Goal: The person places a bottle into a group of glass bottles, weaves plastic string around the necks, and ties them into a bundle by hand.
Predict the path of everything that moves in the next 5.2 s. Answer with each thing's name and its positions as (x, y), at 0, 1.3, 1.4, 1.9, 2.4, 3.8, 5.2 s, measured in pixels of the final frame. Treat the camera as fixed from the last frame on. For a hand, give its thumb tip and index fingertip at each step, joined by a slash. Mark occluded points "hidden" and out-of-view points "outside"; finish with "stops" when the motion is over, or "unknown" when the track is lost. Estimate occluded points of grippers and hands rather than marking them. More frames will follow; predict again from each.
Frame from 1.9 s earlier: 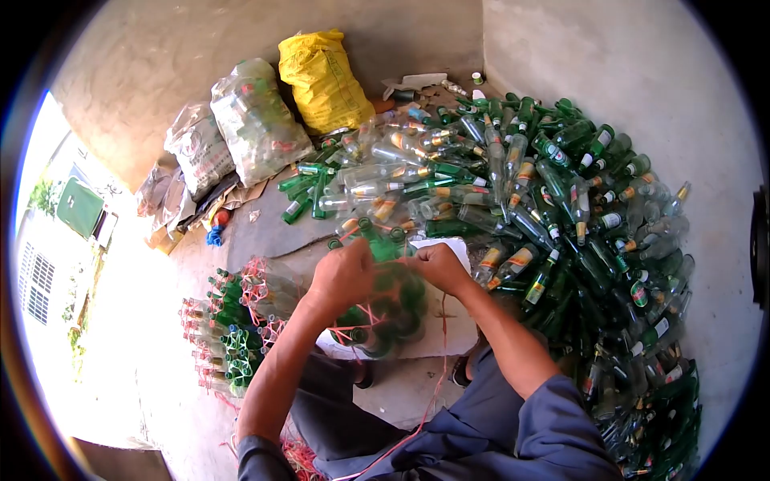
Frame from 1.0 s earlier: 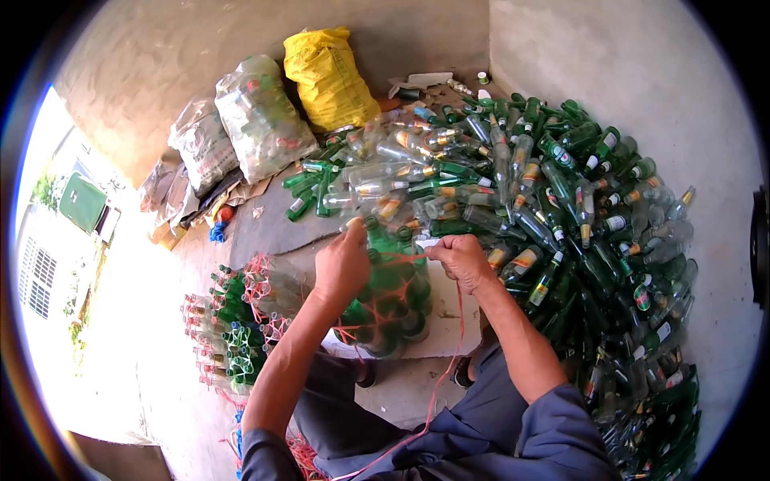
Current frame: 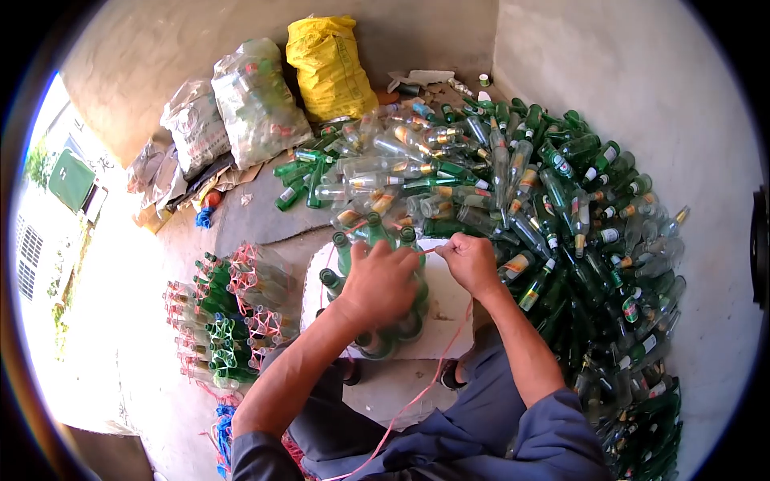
pink plastic string: (466, 316) (428, 287) (429, 288) (430, 296) (438, 304) (418, 298) (434, 286)
left hand: (411, 285)/(417, 263) (408, 257)/(401, 250) (409, 260)/(401, 251) (408, 249)/(399, 253) (399, 248)/(393, 249) (365, 266)/(357, 263) (406, 182)/(409, 180)
right hand: (437, 247)/(447, 252) (395, 234)/(399, 238) (394, 235)/(397, 239) (404, 233)/(423, 243) (437, 230)/(435, 236) (420, 210)/(417, 207) (407, 207)/(401, 202)

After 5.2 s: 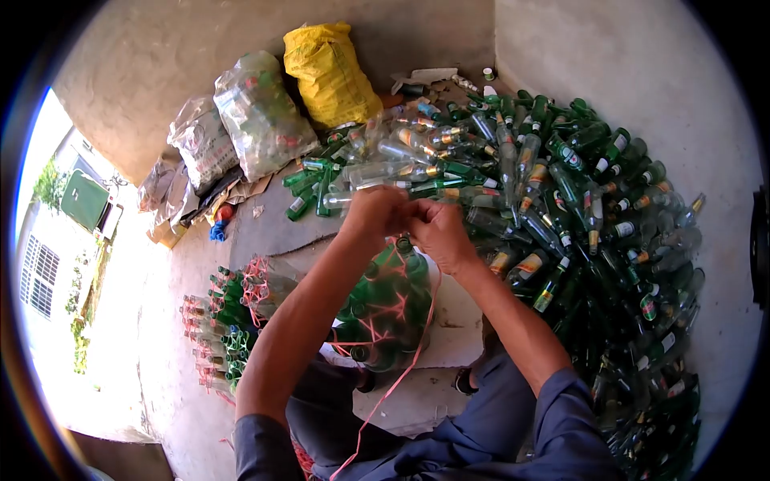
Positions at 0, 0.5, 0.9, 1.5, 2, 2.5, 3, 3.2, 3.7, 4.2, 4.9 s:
pink plastic string: (433, 298) (364, 268) (364, 266) (360, 261) (358, 258) (318, 280) (315, 309) (310, 287) (334, 285) (332, 287) (319, 291)
bundle of green glass bottles: (385, 307) (385, 307) (385, 307) (371, 301) (369, 300) (368, 301) (364, 300) (362, 298) (353, 294) (359, 297) (367, 302)
left hand: (400, 192)/(404, 189) (374, 200)/(379, 193) (380, 199)/(382, 191) (377, 194)/(382, 188) (360, 190)/(361, 184) (331, 224)/(335, 224) (325, 267)/(324, 257) (320, 246)/(318, 237) (366, 250)/(363, 244) (370, 259)/(369, 250) (340, 253)/(341, 253)
right hand: (400, 218)/(395, 213) (355, 340)/(344, 325) (384, 263)/(395, 228) (356, 283)/(389, 245) (360, 273)/(387, 247) (363, 272)/(387, 248) (361, 272)/(386, 249) (358, 271)/(385, 248) (358, 270)/(369, 242) (362, 277)/(368, 268) (340, 255)/(352, 243)

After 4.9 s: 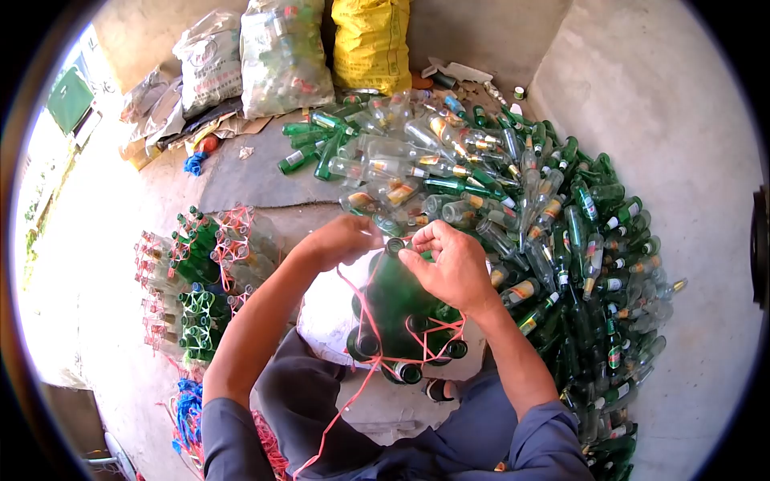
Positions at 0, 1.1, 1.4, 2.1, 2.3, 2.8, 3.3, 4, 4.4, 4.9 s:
pink plastic string: (351, 284) (365, 252) (359, 260) (377, 240) (377, 241) (375, 253) (363, 241) (339, 270) (427, 264) (419, 267)
left hand: (381, 242)/(379, 240) (369, 303)/(380, 289) (339, 278)/(344, 265) (341, 229)/(347, 232) (341, 227)/(351, 230) (343, 227)/(345, 234) (342, 214)/(344, 221) (343, 187)/(342, 193) (428, 214)/(430, 227) (424, 317)/(429, 315)
right hand: (404, 252)/(420, 240) (429, 246)/(436, 240) (444, 266)/(448, 255) (394, 340)/(419, 309) (394, 346)/(418, 302) (443, 315)/(452, 291) (428, 298)/(409, 227) (431, 294)/(421, 243) (429, 289)/(428, 252) (432, 287)/(411, 244)

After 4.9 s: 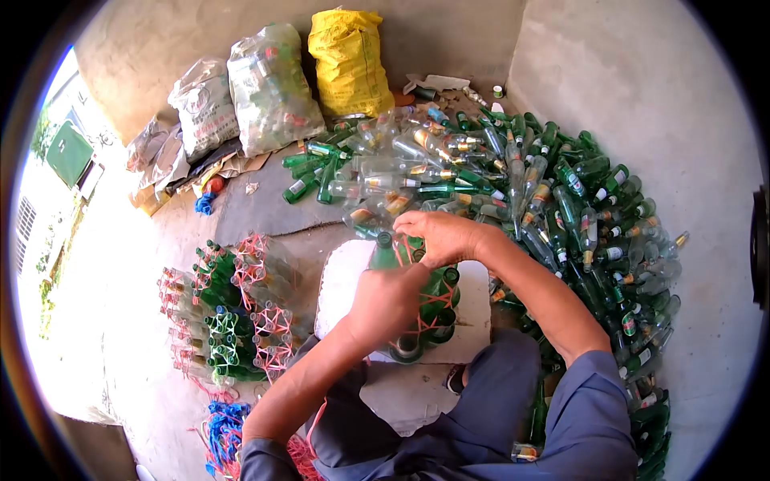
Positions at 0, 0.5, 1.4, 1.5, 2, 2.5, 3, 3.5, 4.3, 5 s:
pink plastic string: (403, 250) (400, 263) (360, 301) (361, 302) (359, 305) (358, 311) (365, 277) (367, 272) (388, 272) (386, 277)
left hand: (411, 289)/(413, 286) (433, 311)/(419, 294) (356, 251)/(360, 257) (361, 253)/(363, 259) (374, 255)/(376, 257) (372, 261)/(378, 262) (372, 265)/(373, 272) (357, 271)/(353, 277) (365, 273)/(360, 276) (363, 261)/(361, 256)
right hand: (419, 268)/(398, 236) (396, 257)/(401, 237) (390, 246)/(400, 230) (391, 257)/(400, 252) (383, 268)/(382, 269) (380, 272)/(371, 266) (376, 265)/(377, 259) (391, 260)/(397, 253) (427, 293)/(428, 275) (424, 335)/(414, 311)

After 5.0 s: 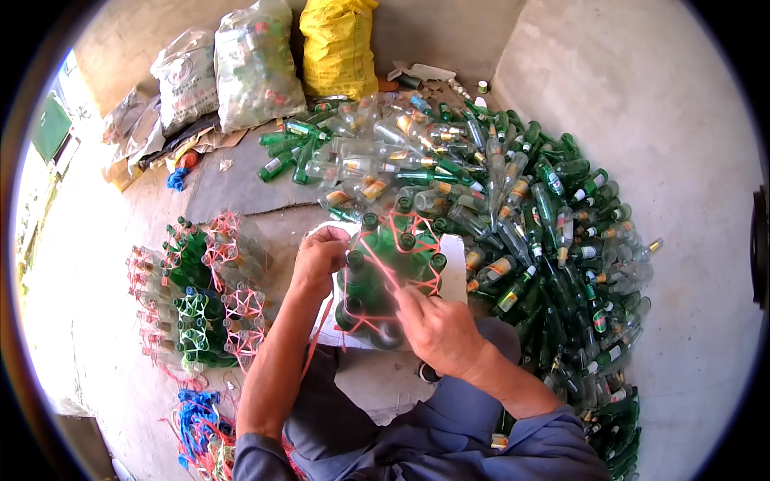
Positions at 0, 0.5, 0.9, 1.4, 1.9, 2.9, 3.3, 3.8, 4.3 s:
pink plastic string: (373, 259) (376, 264) (377, 263) (380, 245) (381, 244) (335, 244) (332, 242) (329, 239) (369, 260)
left hand: (347, 242)/(345, 237) (348, 242)/(347, 237) (352, 238)/(350, 235) (355, 240)/(354, 235) (347, 237)/(345, 233) (318, 240)/(307, 241) (313, 237)/(302, 235) (304, 234)/(291, 230) (387, 297)/(389, 285)
right hand: (413, 319)/(404, 294) (412, 323)/(403, 298) (405, 304)/(406, 288) (411, 252)/(411, 243) (437, 265)/(429, 257) (351, 221)/(376, 187) (357, 229)/(373, 208) (359, 232)/(371, 214) (357, 236)/(371, 218)

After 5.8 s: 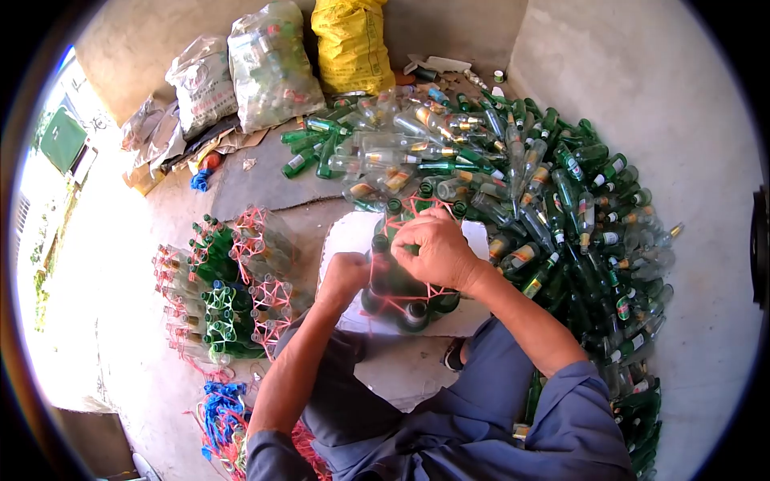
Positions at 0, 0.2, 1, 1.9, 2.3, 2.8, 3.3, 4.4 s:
pink plastic string: (372, 267) (373, 266) (376, 258) (379, 257) (382, 258) (388, 261) (384, 265) (367, 282)
left hand: (380, 263)/(367, 279) (384, 262)/(370, 276) (385, 262)/(381, 277) (385, 266)/(379, 273) (381, 268)/(376, 272) (380, 270)/(373, 273) (365, 272)/(360, 267) (342, 278)/(331, 275)
right hand: (397, 250)/(402, 251) (393, 260)/(395, 259) (393, 261)/(401, 265) (398, 258)/(402, 254) (410, 246)/(411, 244) (431, 264)/(424, 258) (419, 284)/(414, 271) (363, 249)/(388, 203)

